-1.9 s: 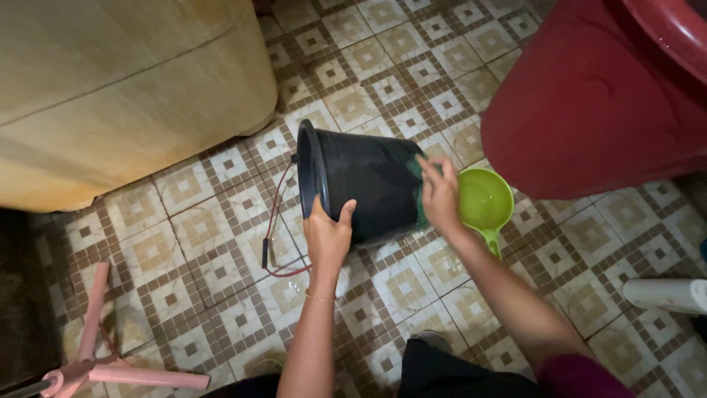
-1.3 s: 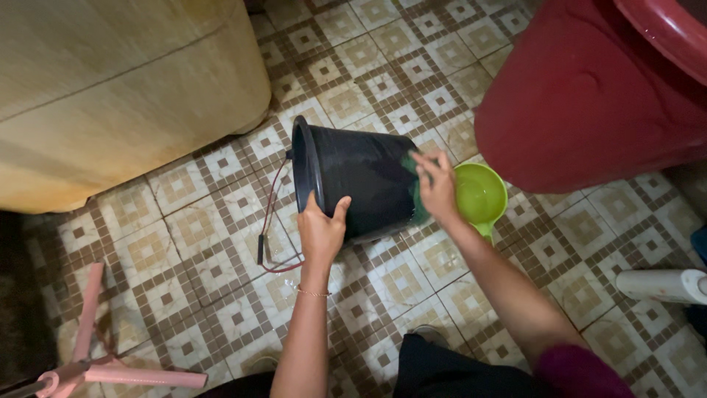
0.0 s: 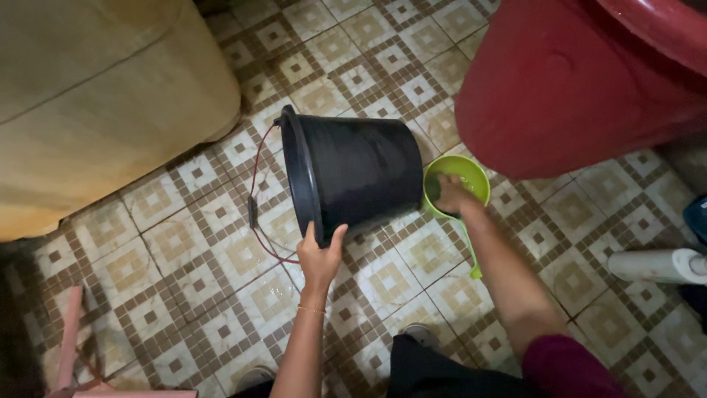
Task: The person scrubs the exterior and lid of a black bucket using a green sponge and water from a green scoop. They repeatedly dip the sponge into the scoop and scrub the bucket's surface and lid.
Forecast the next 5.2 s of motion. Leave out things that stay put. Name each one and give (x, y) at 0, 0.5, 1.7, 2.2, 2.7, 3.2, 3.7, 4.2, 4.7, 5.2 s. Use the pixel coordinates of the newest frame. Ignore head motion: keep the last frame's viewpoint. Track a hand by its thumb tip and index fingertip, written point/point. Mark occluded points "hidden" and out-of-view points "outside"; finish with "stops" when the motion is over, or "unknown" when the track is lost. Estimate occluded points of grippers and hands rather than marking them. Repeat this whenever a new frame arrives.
green scouring sponge: (436, 190) (458, 193) (407, 182) (414, 169) (408, 200) (407, 183) (407, 167) (407, 197) (407, 178) (410, 166)
left hand: (345, 225)/(328, 225) (333, 214)/(327, 218) (320, 204)/(322, 204) (325, 204)/(326, 200) (323, 206)/(323, 201) (327, 209)/(325, 206) (326, 207)/(329, 210) (326, 204)/(327, 211) (325, 207)/(328, 210) (325, 210)/(327, 211)
right hand: (433, 201)/(437, 169) (449, 188)/(461, 182) (408, 186)/(407, 165) (412, 155)/(408, 141) (412, 200)/(411, 178) (408, 184)/(409, 163) (408, 157)/(405, 140) (407, 199)/(412, 173) (410, 180)/(410, 158) (409, 159)/(409, 142)

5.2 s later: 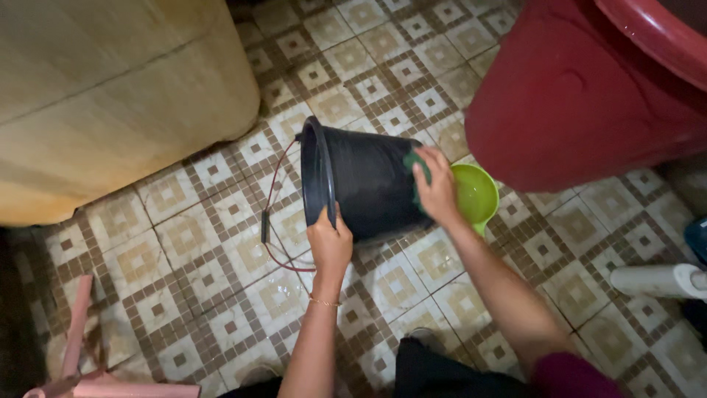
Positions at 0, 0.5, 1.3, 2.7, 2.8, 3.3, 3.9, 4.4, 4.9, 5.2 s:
green scouring sponge: (419, 170) (413, 200) (408, 197) (401, 196) (406, 188) (398, 199) (396, 184) (400, 166) (391, 202) (397, 167)
right hand: (418, 163)/(419, 147) (410, 205)/(416, 181) (405, 202)/(406, 178) (402, 204)/(399, 181) (409, 191)/(403, 170) (398, 209)/(394, 188) (390, 190)/(388, 175) (395, 163)/(390, 152) (393, 213)/(384, 193) (392, 164)/(386, 151)

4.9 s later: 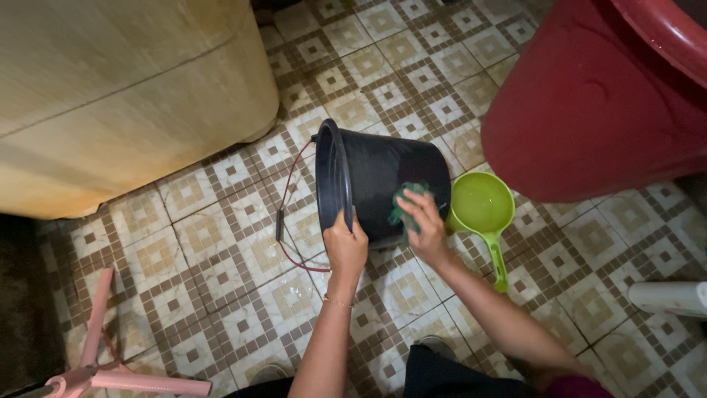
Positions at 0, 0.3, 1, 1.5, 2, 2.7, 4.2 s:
green scouring sponge: (407, 207) (414, 172) (410, 174) (401, 210) (405, 185) (420, 177) (400, 176)
right hand: (407, 218)/(399, 197) (408, 169)/(403, 155) (407, 169)/(400, 152) (406, 226)/(393, 203) (405, 194)/(397, 172) (421, 180)/(415, 164) (398, 179)/(391, 161)

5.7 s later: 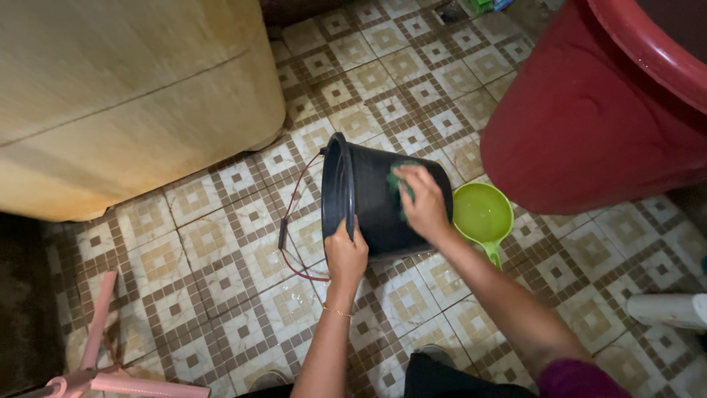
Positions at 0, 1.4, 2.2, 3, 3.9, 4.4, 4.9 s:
green scouring sponge: (403, 186) (390, 191) (389, 190) (384, 188) (381, 206) (381, 186) (381, 216)
right hand: (405, 192)/(396, 171) (391, 192)/(380, 171) (390, 197)/(381, 174) (383, 197)/(378, 174) (383, 222)/(374, 196) (381, 190)/(372, 169) (383, 226)/(375, 206)

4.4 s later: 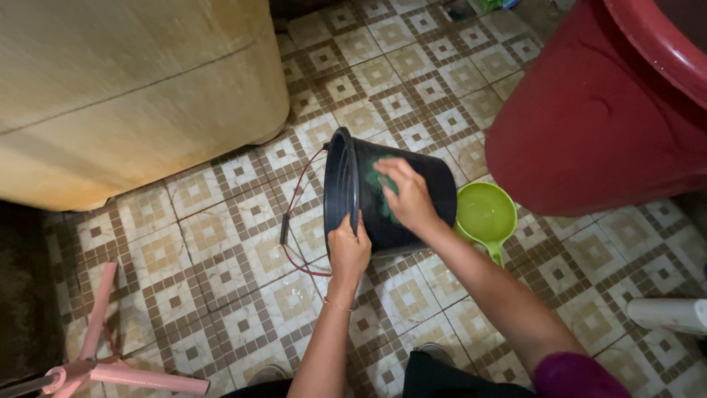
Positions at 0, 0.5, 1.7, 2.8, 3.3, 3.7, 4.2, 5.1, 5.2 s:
green scouring sponge: (384, 182) (383, 213) (379, 195) (381, 209) (378, 199) (382, 194) (378, 226) (377, 230) (376, 217)
right hand: (384, 186)/(376, 165) (385, 222)/(378, 202) (377, 198)/(373, 182) (379, 213)/(375, 200) (377, 207)/(372, 189) (380, 195)/(375, 181) (372, 230)/(371, 214) (367, 230)/(381, 210) (366, 218)/(381, 196)

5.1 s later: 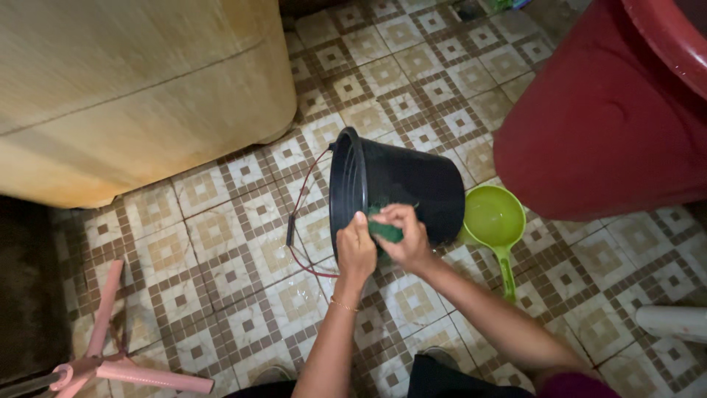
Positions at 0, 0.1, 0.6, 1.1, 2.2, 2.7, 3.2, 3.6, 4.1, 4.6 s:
green scouring sponge: (384, 230) (383, 216) (382, 234) (382, 192) (387, 246) (388, 224) (391, 215) (387, 218) (391, 193) (391, 220)
left hand: (359, 213)/(372, 224) (359, 212)/(372, 223) (358, 214)/(372, 228) (360, 214)/(368, 232) (361, 206)/(364, 201) (366, 220)/(369, 212) (369, 217)/(368, 211) (368, 220)/(369, 213) (372, 219)/(373, 216) (373, 221)/(377, 219)
right hand: (374, 230)/(389, 209) (373, 217)/(390, 196) (373, 234)/(387, 219) (371, 187)/(388, 166) (380, 246)/(388, 230) (379, 225)/(394, 207) (380, 212)/(395, 194) (378, 218)/(391, 203) (380, 186)/(395, 168) (382, 221)/(391, 206)

